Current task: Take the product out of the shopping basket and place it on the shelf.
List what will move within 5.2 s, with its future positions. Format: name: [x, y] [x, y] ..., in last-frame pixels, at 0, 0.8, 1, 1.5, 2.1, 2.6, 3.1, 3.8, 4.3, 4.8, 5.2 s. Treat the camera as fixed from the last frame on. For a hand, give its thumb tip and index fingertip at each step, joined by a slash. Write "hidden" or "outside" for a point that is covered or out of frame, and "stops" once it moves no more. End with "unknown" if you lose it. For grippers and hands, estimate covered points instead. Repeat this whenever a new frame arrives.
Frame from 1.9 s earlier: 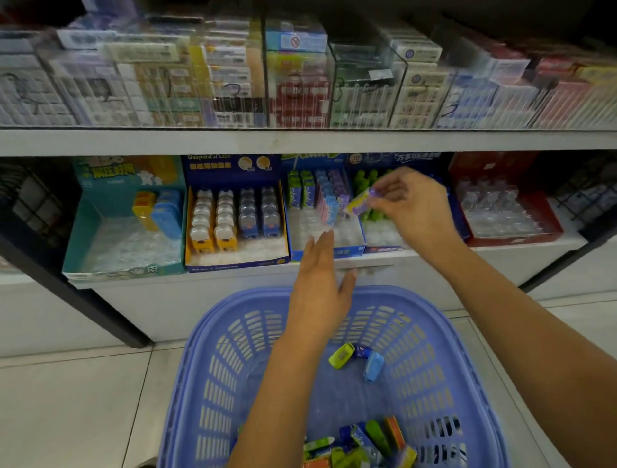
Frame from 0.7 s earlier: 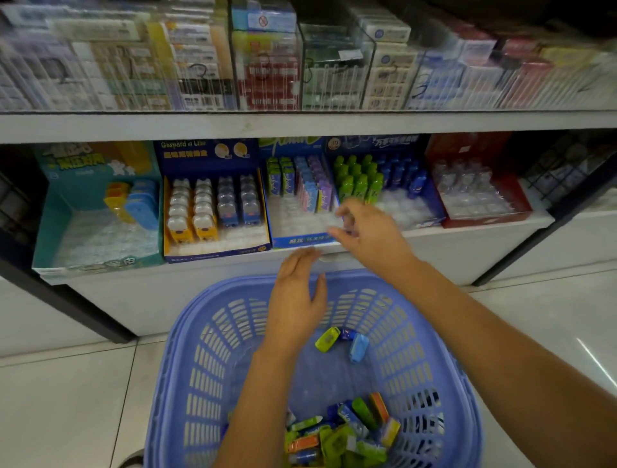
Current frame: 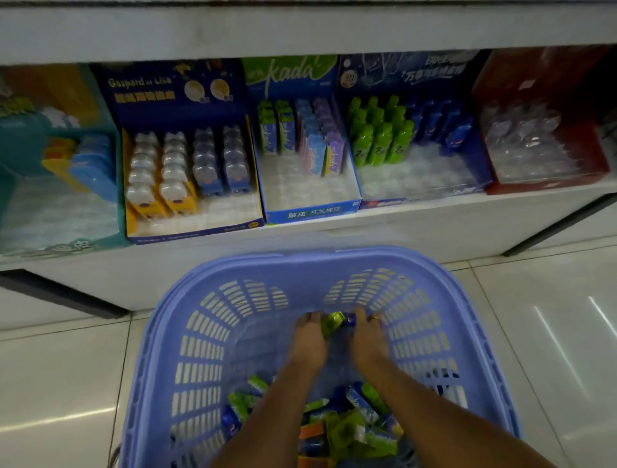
dark blue bottle-shaped eraser: [349, 319] [335, 301] [361, 293] [414, 287] [465, 125] [441, 135] [439, 140] stops
light blue plastic case: [359, 335] [346, 334] [330, 318] [374, 252] [378, 247] [380, 234] [373, 230] [336, 217] [64, 174] [88, 186] [98, 191]
lime green plastic case: [332, 322] [328, 346] [310, 346] [364, 303] [374, 282] [370, 263] [349, 265] [264, 256] [36, 303] [9, 311] [27, 306]
left hand: [324, 330]/[323, 316] [343, 326]/[346, 334] [326, 319]/[328, 323] [377, 259]/[395, 258] [377, 253]/[387, 258] [378, 242]/[385, 248] [373, 251]/[371, 253] [307, 227]/[312, 234] [55, 259]/[67, 271] [33, 269]/[52, 271] [46, 271]/[64, 266]
right hand: [354, 326]/[351, 305] [337, 310]/[332, 297] [360, 299]/[354, 285] [410, 276]/[403, 248] [461, 122]/[460, 100] [440, 138]/[439, 114] [391, 217]/[379, 214] [335, 225]/[335, 186] [80, 170]/[67, 141] [96, 183]/[90, 163] [100, 168]/[79, 150]

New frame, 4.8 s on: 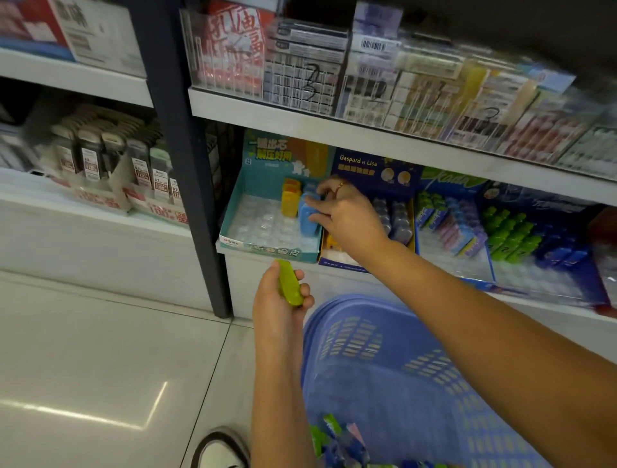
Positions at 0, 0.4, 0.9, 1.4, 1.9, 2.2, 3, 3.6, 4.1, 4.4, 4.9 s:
lime green plastic case: [289, 283] [292, 283] [295, 280] [329, 275] [460, 281] [474, 237] [255, 185] stops
green and blue Kada eraser pack: [333, 426] [333, 426] [333, 426] [333, 426] [333, 426] [333, 426] [333, 426] [333, 426] [333, 426] [333, 426] [350, 405]
left hand: [279, 260]/[295, 265] [283, 264]/[299, 264] [288, 261]/[304, 262] [321, 257]/[341, 256] [441, 276]/[450, 271] [409, 244]/[411, 236] [317, 262]/[296, 229] [318, 260]/[293, 227] [319, 257]/[307, 229] [360, 366]/[360, 360] [332, 421]/[320, 410]
right hand: [313, 215]/[311, 201] [316, 206]/[304, 191] [329, 213]/[306, 189] [358, 240]/[349, 207] [477, 297]/[476, 290] [490, 236]/[500, 222] [264, 172]/[261, 171] [260, 177]/[262, 182] [289, 191]/[286, 176] [390, 383]/[386, 367] [349, 452]/[357, 445]

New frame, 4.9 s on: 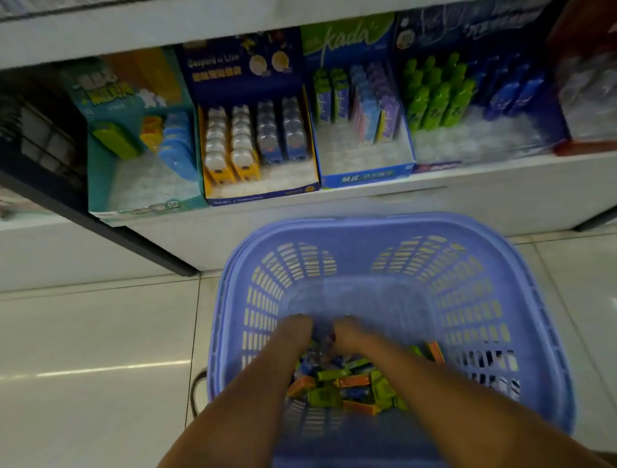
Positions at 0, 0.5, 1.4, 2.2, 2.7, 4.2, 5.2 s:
gray-blue eraser with clear cap: [328, 347] [352, 304] [297, 146] [297, 155] stops
pink and blue eraser pack: hidden hidden [264, 224] [252, 224] [275, 222] [364, 119] [369, 128]
green and blue Kada eraser pack: [314, 321] [321, 300] [245, 224] [233, 226] [256, 224] [307, 217] [335, 189]
left hand: [306, 337]/[298, 329] [328, 316]/[329, 315] [263, 230]/[270, 217] [254, 226]/[261, 215] [276, 227]/[285, 211] [300, 204]/[328, 203] [331, 186]/[358, 187]
right hand: [325, 357]/[333, 350] [340, 307]/[344, 298] [296, 146]/[303, 129] [296, 155]/[302, 141] [292, 180]/[276, 150] [371, 117]/[368, 105] [350, 203]/[344, 184]

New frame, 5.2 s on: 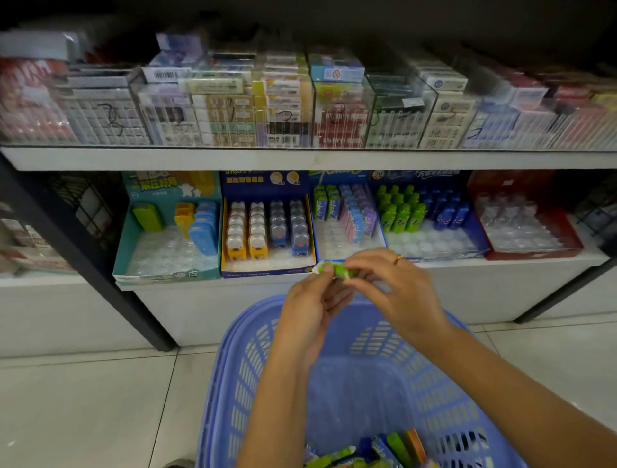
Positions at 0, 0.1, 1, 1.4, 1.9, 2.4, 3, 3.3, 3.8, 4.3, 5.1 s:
green and blue Kada eraser pack: [334, 270] [339, 246] [333, 210] stops
green bottle-shaped eraser: [399, 449] [399, 449] [399, 449] [399, 449] hidden hidden [391, 435] [393, 413] [431, 314] [435, 278] [391, 228]
green and blue Kada eraser pack: [385, 452] [385, 452] [385, 452] [385, 452] hidden hidden hidden [365, 413] [384, 319] [403, 291] [375, 287]
dark blue bottle-shaped eraser: [365, 447] [365, 447] [365, 447] [365, 447] [365, 447] [365, 447] [380, 413] [389, 392] [407, 351] [424, 320] [388, 307]
left hand: [332, 267]/[351, 269] [335, 251]/[356, 252] [348, 285]/[341, 244] [347, 345]/[353, 338] [348, 454]/[340, 451] [359, 445]/[350, 433] [378, 449]/[368, 445] [366, 427]/[358, 435] [417, 331]/[428, 337] [427, 290]/[433, 295] [376, 283]/[396, 288]
right hand: [347, 281]/[343, 266] [349, 250]/[349, 236] [336, 207]/[338, 203] [361, 335]/[363, 331] [373, 456]/[375, 432] [384, 453]/[390, 446] [363, 410]/[373, 427] [380, 400]/[378, 403] [441, 297]/[414, 298] [438, 272]/[436, 262] [392, 229]/[389, 211]

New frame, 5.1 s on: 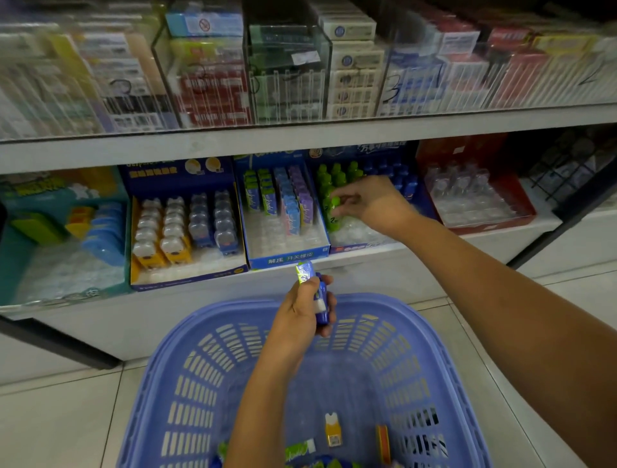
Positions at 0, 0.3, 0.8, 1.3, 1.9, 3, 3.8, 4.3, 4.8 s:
green and blue Kada eraser pack: [310, 285] [322, 281] [286, 284] [249, 196] [251, 201] stops
dark blue bottle-shaped eraser: [323, 307] [327, 315] [271, 292] [212, 285] [222, 269] [392, 186] [377, 196] stops
orange plastic case: [384, 444] [384, 444] [384, 444] [384, 444] [384, 444] [384, 444] [384, 444] [384, 444] [371, 421]
green and blue Kada eraser pack: [300, 450] [300, 450] [300, 450] [300, 450] [300, 450] [300, 450] [300, 450] [307, 442] [308, 420]
left hand: [313, 279]/[336, 282] [332, 279]/[340, 274] [306, 280]/[301, 272] [219, 271]/[217, 263] [241, 277]/[230, 260] [385, 273]/[376, 229] [354, 313]/[356, 295] [310, 454]/[301, 444] [306, 442]/[300, 423]
right hand: [332, 214]/[331, 193] [331, 217]/[331, 194] [296, 275]/[288, 262] [253, 193]/[250, 183] [261, 192]/[257, 187] [385, 187]/[387, 171] [368, 246]/[372, 240] [367, 462]/[374, 450] [357, 449]/[363, 437]

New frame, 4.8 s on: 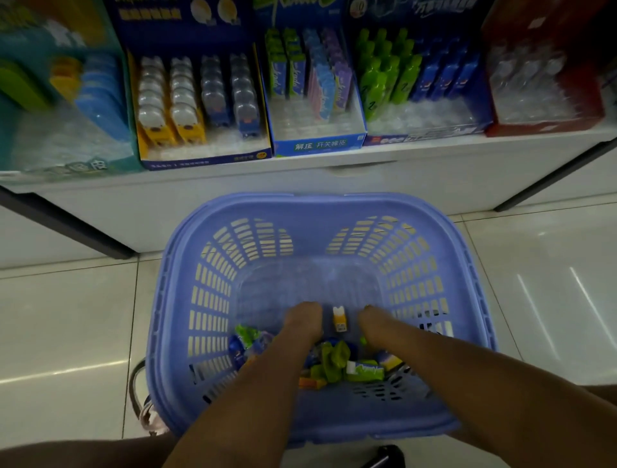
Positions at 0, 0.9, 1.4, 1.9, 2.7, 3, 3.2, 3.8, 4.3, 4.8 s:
orange plastic case: [381, 313] [368, 260] [306, 190] [38, 67] [73, 102] [76, 105] [67, 111] stops
green bottle-shaped eraser: hidden [368, 237] [262, 211] [88, 205] [63, 213] [75, 200] [63, 197] [188, 154] [308, 145] [415, 78]
green and blue Kada eraser pack: [323, 311] [338, 260] [244, 242] [108, 245] [85, 251] [95, 244] [85, 245] [203, 223] [287, 215] [314, 204]
left hand: [316, 329]/[310, 315] [369, 235]/[363, 257] [274, 195]/[291, 210] [68, 184]/[102, 181] [45, 199]/[73, 187] [60, 191]/[84, 175] [41, 183]/[77, 168] [173, 148]/[206, 144] [279, 145]/[308, 158] [313, 170]/[327, 163]
right hand: [362, 336]/[367, 328] [367, 253]/[361, 236] [292, 185]/[288, 171] [30, 68]/[35, 39] [72, 86]/[77, 75] [70, 82]/[70, 61] [52, 87]/[71, 81] [186, 153]/[176, 132] [316, 123]/[319, 113] [425, 73]/[431, 51]

